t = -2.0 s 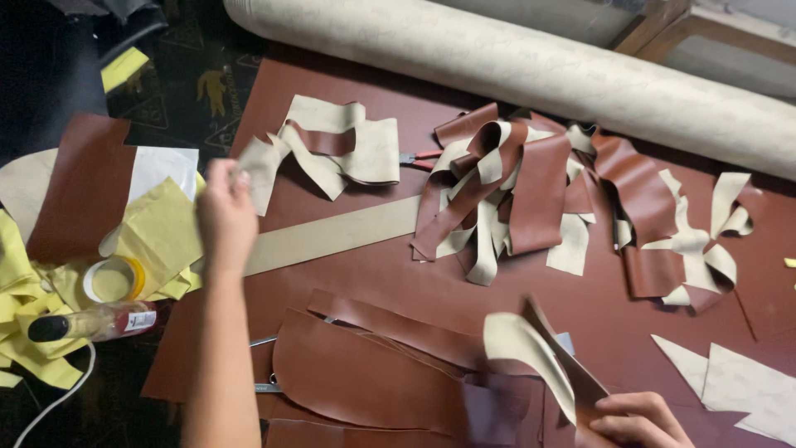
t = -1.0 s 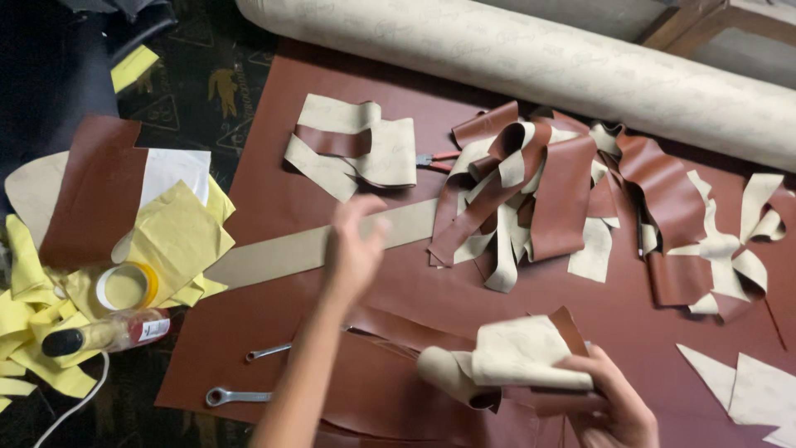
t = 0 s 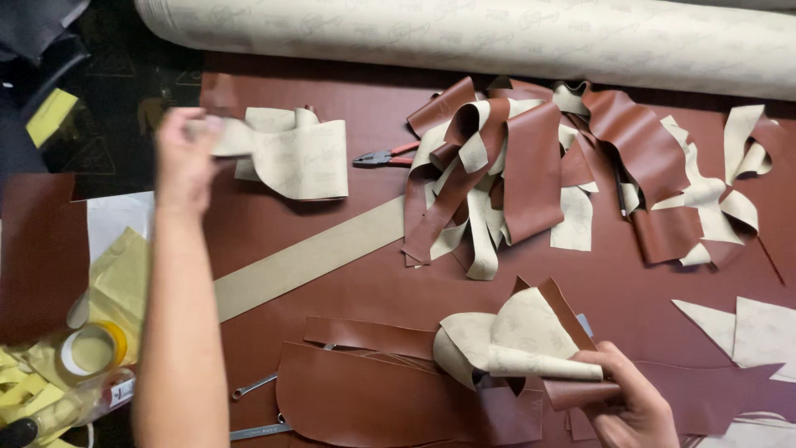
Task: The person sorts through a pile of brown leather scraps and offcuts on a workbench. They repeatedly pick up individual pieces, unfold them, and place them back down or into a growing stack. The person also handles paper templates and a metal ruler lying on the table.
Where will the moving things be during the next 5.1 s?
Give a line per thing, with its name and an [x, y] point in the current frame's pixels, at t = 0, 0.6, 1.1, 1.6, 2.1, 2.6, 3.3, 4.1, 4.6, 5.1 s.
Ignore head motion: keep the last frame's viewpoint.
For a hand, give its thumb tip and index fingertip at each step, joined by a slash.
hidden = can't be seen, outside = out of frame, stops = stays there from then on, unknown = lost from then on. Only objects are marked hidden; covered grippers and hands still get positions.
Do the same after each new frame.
bunch of brown and cream leather scraps: [522, 348] [551, 376] [444, 212] [327, 119] stops
rolled bundle of leather pieces: [276, 122] [297, 143] [240, 174] [259, 168] [259, 168] [259, 168] [259, 168] hidden hidden hidden
pointed brown leather panel: [532, 172] [532, 172] [532, 172] [532, 172] [532, 172] [597, 225] outside outside outside [693, 436]
left hand: [227, 124]/[218, 110] [293, 179]/[287, 138] [244, 217]/[183, 208] [266, 229]/[225, 207] [370, 239]/[365, 216] [575, 267]/[563, 230] [577, 406]/[574, 379] outside/[614, 423] outside [562, 436]/[583, 432]
right hand: [575, 395]/[573, 370] [549, 365]/[546, 336] [460, 179]/[462, 160] [388, 178]/[402, 178] [567, 381]/[573, 385] [557, 390]/[560, 375] outside outside outside/[707, 438] [751, 442]/[752, 433]

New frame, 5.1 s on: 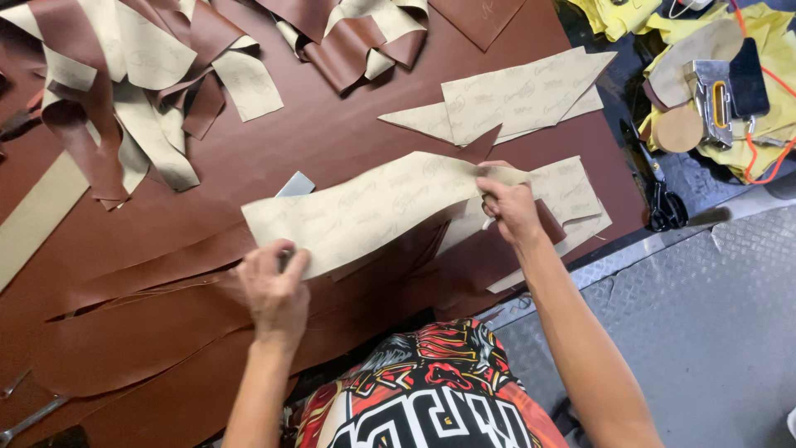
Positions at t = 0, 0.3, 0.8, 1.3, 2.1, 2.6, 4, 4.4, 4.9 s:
pointed brown leather panel: [367, 212] [380, 228] [394, 213] [390, 223] [402, 216] [341, 138] [322, 145] stops
pointed brown leather panel: hidden hidden hidden hidden [400, 214] [339, 136] [326, 152] hidden hidden
long narrow brown leather strip: hidden hidden hidden hidden hidden hidden [349, 231] [364, 254] [363, 256]
left hand: [296, 271]/[309, 258] [311, 291]/[319, 274] [317, 244]/[299, 220] [328, 256]/[311, 226] [314, 244]/[311, 242] [243, 135]/[225, 114] [168, 249]/[149, 224] [187, 318]/[161, 304] [187, 326]/[164, 317]
right hand: [482, 183]/[482, 175] [474, 193]/[473, 189] [486, 154]/[487, 147] [473, 163]/[483, 144] [501, 167]/[499, 159] [451, 89]/[458, 69] [540, 218]/[525, 191] [535, 209]/[524, 182] [528, 193]/[528, 169]

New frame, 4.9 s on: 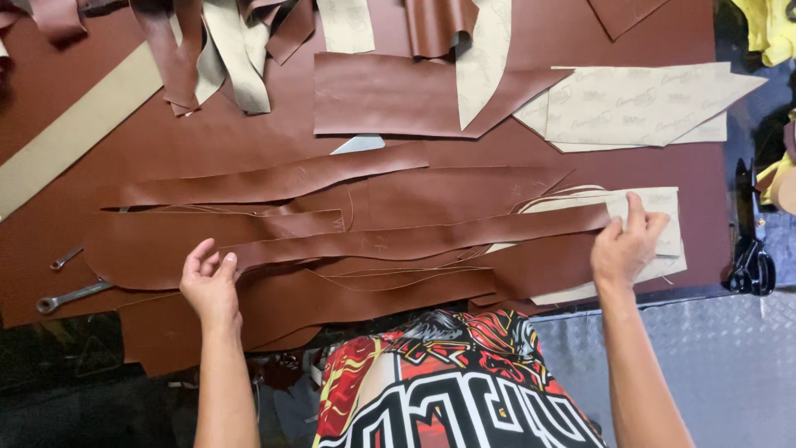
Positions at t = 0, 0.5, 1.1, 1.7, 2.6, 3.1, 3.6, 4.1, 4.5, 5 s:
long narrow brown leather strip: [417, 239] [393, 265] [262, 312] [286, 325] [221, 333] stops
wide rounded brown leather panel: [180, 246] [180, 246] [180, 246] [180, 246] [182, 307] [196, 294] [198, 287] [183, 318] [208, 320] [222, 290]
left hand: [233, 256]/[213, 241] [239, 277]/[226, 255] [84, 322]/[61, 303] [137, 320]/[118, 305] [163, 327]/[169, 297] [165, 297]/[163, 279] [171, 292]/[156, 260] [158, 364]/[171, 350] [145, 365]/[157, 351] [181, 279]/[172, 236]
right hand: [617, 220]/[627, 195] [421, 259]/[411, 227] [456, 274]/[463, 259] [453, 255]/[456, 238] [314, 326]/[307, 310] [307, 264]/[293, 242] [294, 259]/[281, 226] [298, 273]/[269, 241] [310, 296]/[295, 294] [302, 275]/[297, 241]

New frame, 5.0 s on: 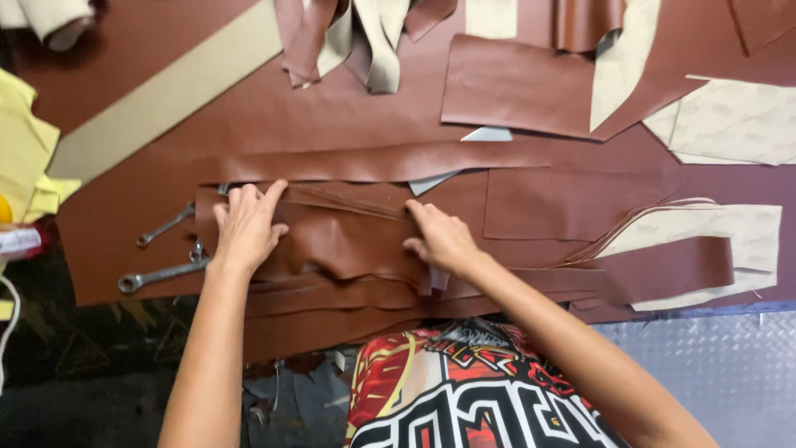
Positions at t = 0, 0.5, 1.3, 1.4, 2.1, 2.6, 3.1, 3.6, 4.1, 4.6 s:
wide rounded brown leather panel: [330, 246] [332, 263] [298, 155] [300, 159] [303, 146] stops
curved brown leather strip: hidden hidden hidden hidden outside outside [514, 199] [496, 244] [483, 256] [475, 251]
left hand: [281, 229]/[280, 183] [248, 266]/[265, 251] [203, 162]/[194, 131] [207, 160]/[194, 132] [297, 156]/[289, 128] [402, 201]/[403, 180] [490, 140]/[499, 117] [362, 230]/[340, 202] [338, 256]/[321, 237] [349, 250]/[344, 236]
right hand: [411, 242]/[411, 206] [427, 268]/[415, 256] [402, 127]/[400, 109] [410, 130]/[412, 112] [452, 15]/outside outside [557, 299]/[551, 269] [642, 282]/[637, 270] [620, 255]/[623, 245] [594, 245]/[604, 241]

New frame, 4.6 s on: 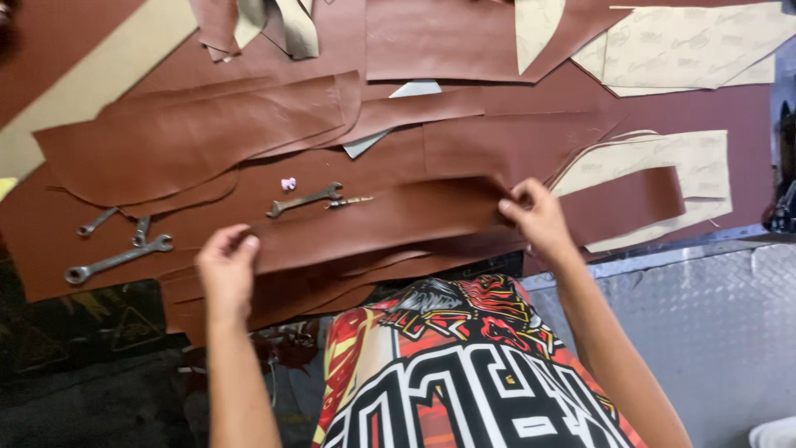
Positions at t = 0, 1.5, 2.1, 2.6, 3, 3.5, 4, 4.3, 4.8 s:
curved brown leather strip: [379, 224] [311, 250] [332, 256] stops
brown leather offcut strip: [618, 204] [618, 204] [580, 213] [589, 236] [505, 209] [477, 179] [604, 95] outside hidden
left hand: [254, 238]/[246, 225] [204, 272]/[194, 257] [326, 215]/[319, 191] [531, 242]/[577, 207] [392, 210]/[399, 204] [365, 158]/[370, 164] [591, 158]/[580, 127] [548, 195]/[532, 168] [434, 181]/[417, 163]
right hand: [504, 204]/[515, 198] [518, 222]/[522, 201] [642, 191]/[647, 179] [612, 211]/[616, 189] [636, 202]/[637, 198] [591, 189]/[583, 180] [627, 89]/[618, 72] outside [480, 187]/[467, 161]

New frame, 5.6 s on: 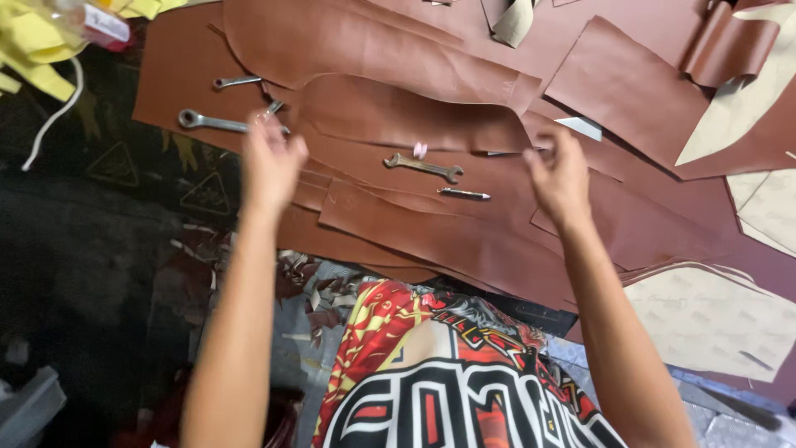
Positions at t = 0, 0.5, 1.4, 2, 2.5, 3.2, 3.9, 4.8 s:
curved brown leather strip: [435, 246] [429, 236] [428, 293] [399, 244] [411, 251] [421, 216] [391, 97] [381, 93]
curved brown leather panel: [410, 115] [427, 115] stops
left hand: [306, 146]/[284, 126] [361, 224]/[345, 202] [379, 312]/[391, 300] [295, 225]/[288, 199] [298, 232]/[294, 212] [283, 190]/[279, 172] [245, 59]/[239, 41] [391, 108]/[387, 78]
right hand: [525, 159]/[534, 146] [501, 265]/[515, 232] [525, 273]/[528, 248] [520, 257]/[522, 243] [544, 261]/[545, 257] [571, 239]/[565, 235] [556, 126]/[548, 124] [508, 170]/[518, 153]

